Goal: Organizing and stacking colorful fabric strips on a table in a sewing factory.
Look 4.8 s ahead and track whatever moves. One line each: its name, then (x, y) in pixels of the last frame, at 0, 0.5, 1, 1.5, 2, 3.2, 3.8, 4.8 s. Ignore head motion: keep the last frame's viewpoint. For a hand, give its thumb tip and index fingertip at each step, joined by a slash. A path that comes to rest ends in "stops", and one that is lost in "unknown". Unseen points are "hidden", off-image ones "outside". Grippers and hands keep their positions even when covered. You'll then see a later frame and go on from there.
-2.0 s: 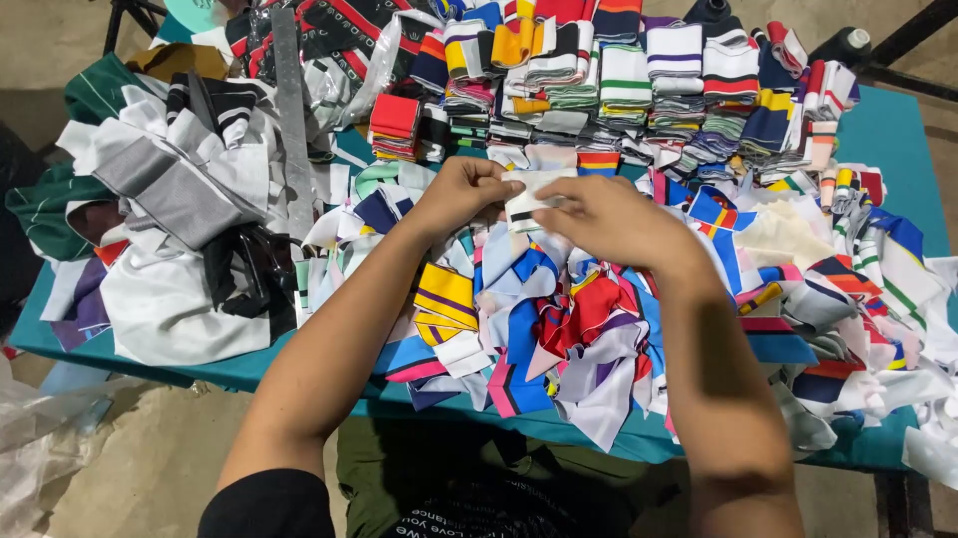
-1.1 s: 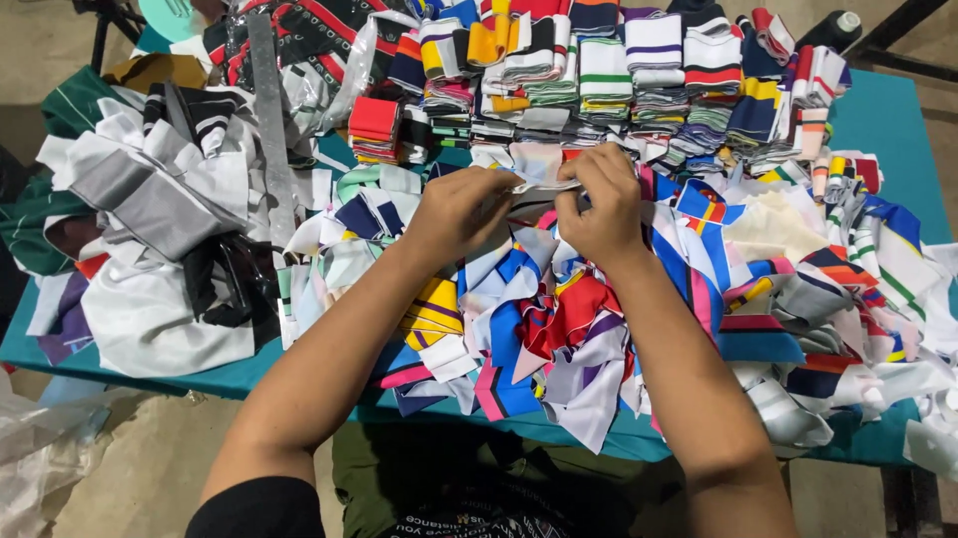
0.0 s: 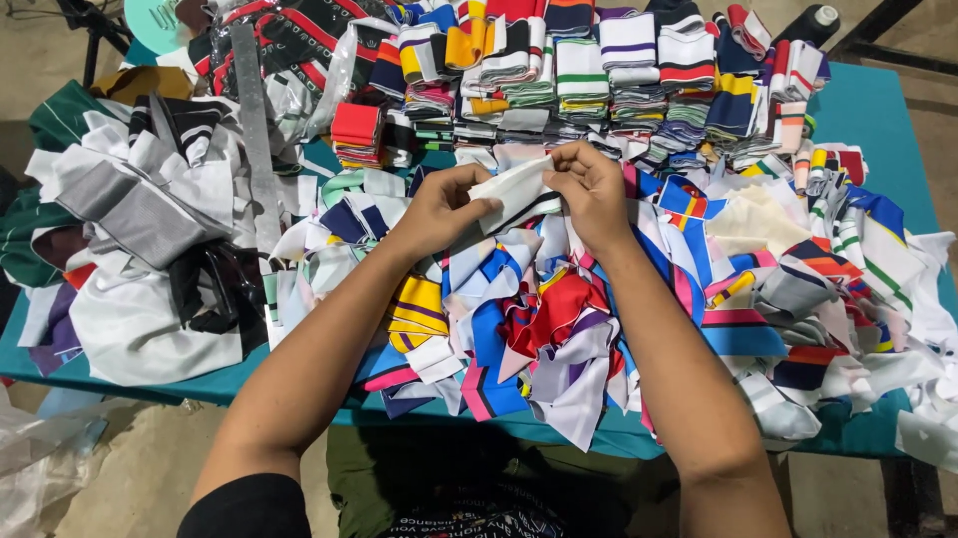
white fabric strip with black stripe: (516, 196) (531, 196) (490, 203) (510, 194) (513, 189) (519, 190) (511, 200) (511, 186)
left hand: (501, 204)/(507, 193) (499, 205)/(520, 207) (492, 173)/(513, 189) (507, 203)/(513, 203) (506, 205)/(511, 186) (507, 193)/(511, 177) (501, 187)/(507, 169) (498, 195)/(496, 192)
right hand: (547, 174)/(545, 161) (554, 159)/(550, 150) (499, 189)/(493, 188) (523, 200)/(506, 179) (528, 202)/(521, 176) (518, 182)/(513, 174) (506, 188)/(495, 177) (533, 196)/(533, 186)

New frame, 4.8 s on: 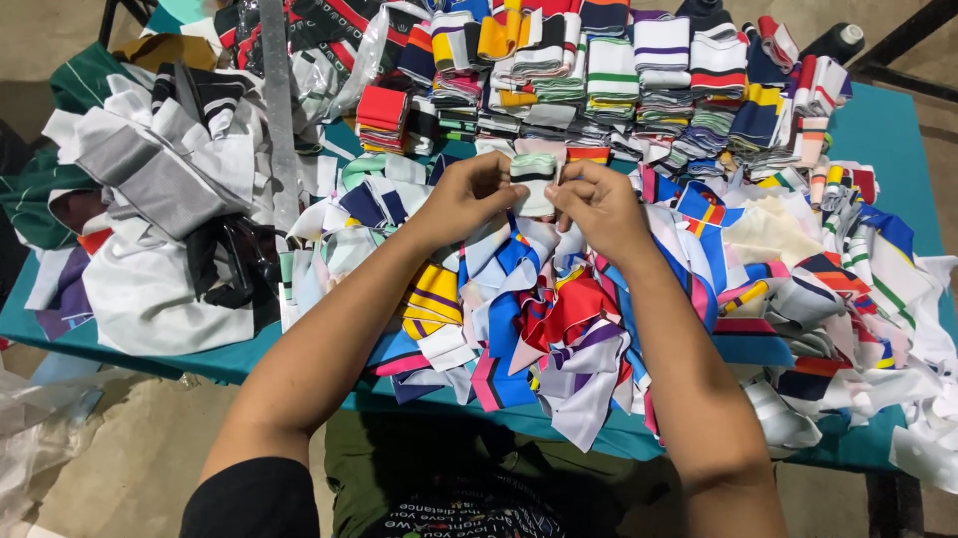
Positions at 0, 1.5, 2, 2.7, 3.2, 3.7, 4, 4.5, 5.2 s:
white fabric strip with black stripe: (533, 182) (507, 131) (475, 140) (457, 155) stops
bunch of red, blue and pink fabric strips: (561, 317) (561, 317) (561, 317) (561, 317) (562, 317) (566, 314) (619, 283) (627, 286) (671, 292)
left hand: (521, 190)/(520, 187) (506, 216)/(501, 194) (507, 223)/(506, 199) (503, 227)/(503, 201) (502, 229)/(502, 202) (525, 226)/(521, 186) (578, 211)/(569, 195) (599, 308)/(616, 219) (650, 319)/(681, 283)
right hand: (554, 193)/(554, 183) (526, 126)/(519, 111) (481, 135)/(480, 126) (473, 146)/(478, 146) (568, 183)/(580, 152) (566, 344)/(564, 309) (694, 263)/(685, 253) (644, 278)/(669, 198) (726, 325)/(820, 293)

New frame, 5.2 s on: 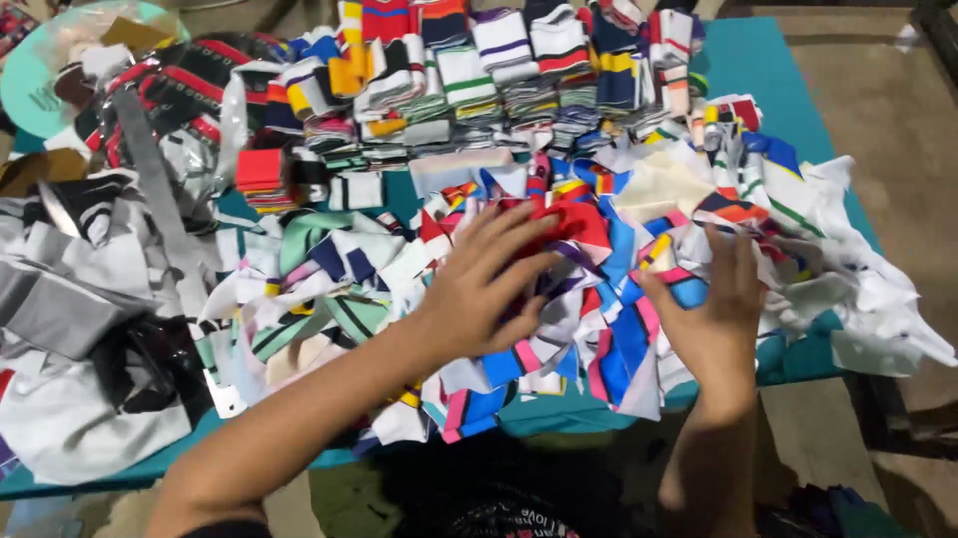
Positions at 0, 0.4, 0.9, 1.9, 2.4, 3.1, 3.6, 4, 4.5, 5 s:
white fabric strip with green stripe: (787, 200) (787, 200) (787, 200) (757, 241) (767, 243) (742, 235) (694, 221) (571, 256) (545, 271) (491, 296)
bunch of red, blue and pink fabric strips: (566, 269) (505, 258) stops
left hand: (548, 301)/(565, 260) (752, 279)/(791, 259) (749, 257)/(721, 245) (766, 233)/(749, 227) (755, 245)/(784, 225) (722, 225)/(739, 218) (677, 200)/(675, 206) (525, 251)/(516, 245) (504, 279)/(485, 229) (433, 286)/(443, 296)
right hand: (639, 281)/(710, 229) (622, 302)/(651, 268) (785, 273)/(892, 243) (801, 283)/(808, 277) (808, 272)/(826, 263) (809, 273)/(813, 266) (789, 274)/(786, 271) (783, 274)/(781, 271) (737, 235)/(746, 218) (650, 237)/(658, 196)

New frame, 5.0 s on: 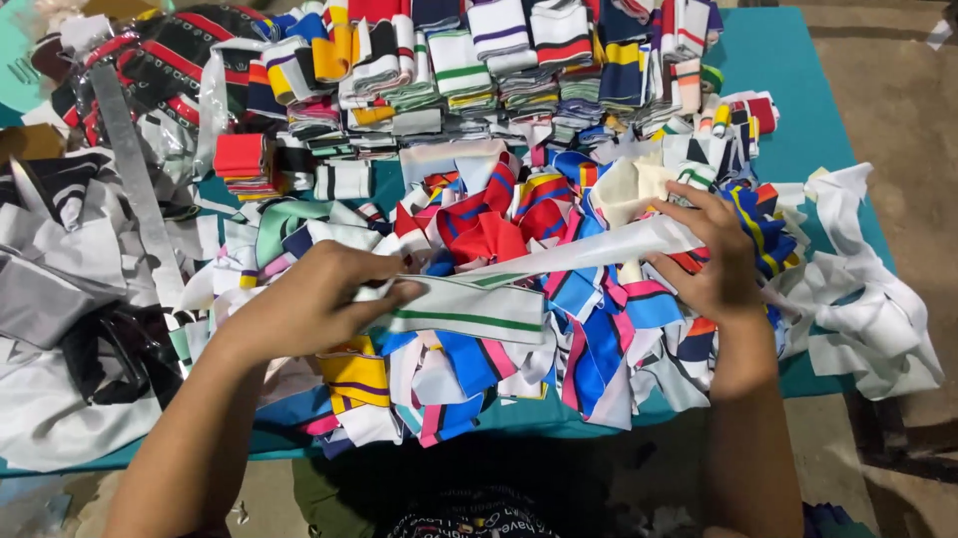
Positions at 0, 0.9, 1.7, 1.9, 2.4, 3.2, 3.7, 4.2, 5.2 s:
white fabric strip with green stripe: (472, 305) (227, 338) (435, 335) (462, 337) (539, 302) (483, 321) (443, 356) (535, 371) (417, 309)
left hand: (408, 297)/(419, 306) (184, 268)/(177, 264) (457, 338)/(450, 332) (450, 349)/(454, 349) (459, 396)/(489, 376) (473, 387)/(510, 336) (409, 326)/(429, 262) (477, 369)/(473, 356) (386, 300)/(435, 306)
right hand: (646, 246)/(657, 204) (701, 229)/(695, 201) (446, 316)/(425, 324) (483, 311)/(464, 301) (621, 211)/(613, 184) (465, 367)/(462, 356) (483, 420)/(480, 412) (567, 404)/(541, 363) (421, 309)/(392, 244)

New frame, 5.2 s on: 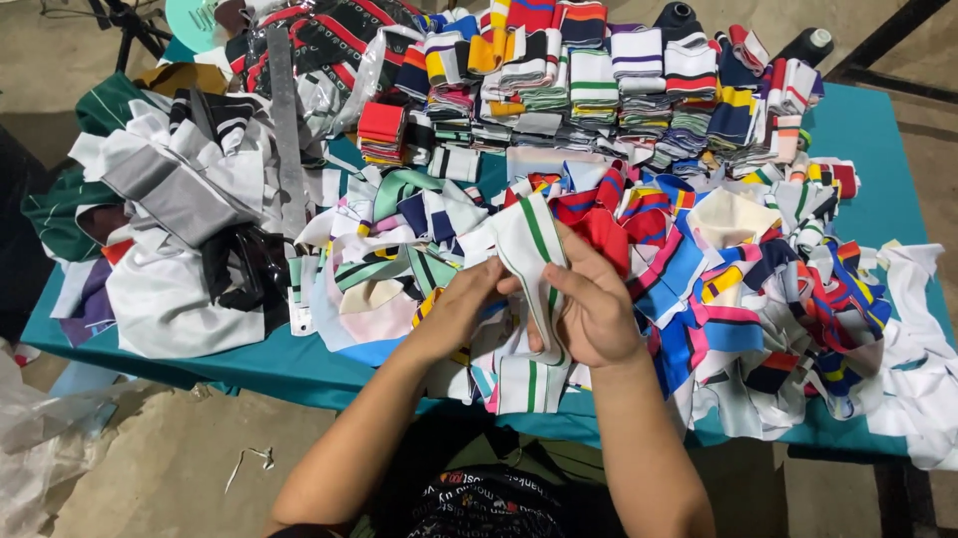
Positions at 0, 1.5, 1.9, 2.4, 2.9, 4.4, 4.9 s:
white fabric strip with green stripe: (531, 276) (486, 228) (468, 255) (493, 270) (529, 281) (500, 263) (514, 253)
left hand: (501, 266)/(534, 283) (457, 190)/(429, 130) (399, 216)/(371, 186) (500, 271)/(484, 214) (493, 265)/(461, 281) (507, 237)/(531, 236) (515, 226)/(517, 231)
right hand: (551, 270)/(530, 213) (540, 313)/(541, 317) (546, 317)/(546, 311) (514, 267)/(499, 263) (584, 288)/(571, 286) (549, 253)/(522, 209) (554, 233)/(544, 226)

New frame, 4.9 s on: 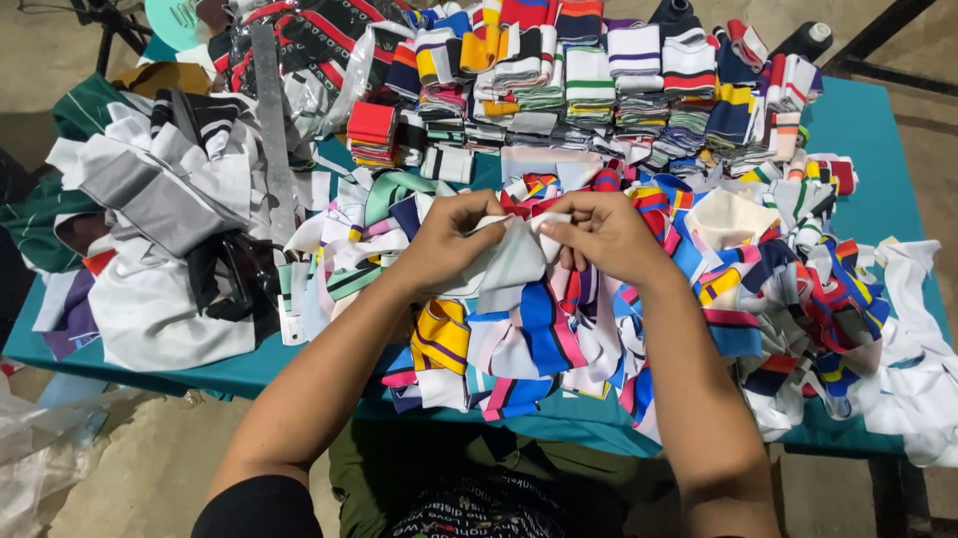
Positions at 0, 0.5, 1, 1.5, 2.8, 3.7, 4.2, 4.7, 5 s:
white fabric strip with green stripe: (506, 254) (533, 256) (534, 234) (539, 229) (516, 230) (537, 206) (562, 246) (566, 245) (576, 247)
left hand: (506, 226)/(508, 232) (520, 249)/(521, 244) (514, 240)/(522, 245) (515, 232)/(525, 235) (533, 229)/(523, 228) (510, 222)/(504, 226) (416, 297)/(370, 299) (432, 246)/(431, 241) (437, 257)/(440, 241)
right hand: (546, 233)/(536, 226) (556, 213)/(549, 202) (560, 205)/(553, 197) (536, 219)/(543, 197) (537, 218)/(527, 222) (642, 163)/(622, 174) (754, 187)/(742, 186) (736, 226)/(725, 225) (737, 226)/(725, 224)

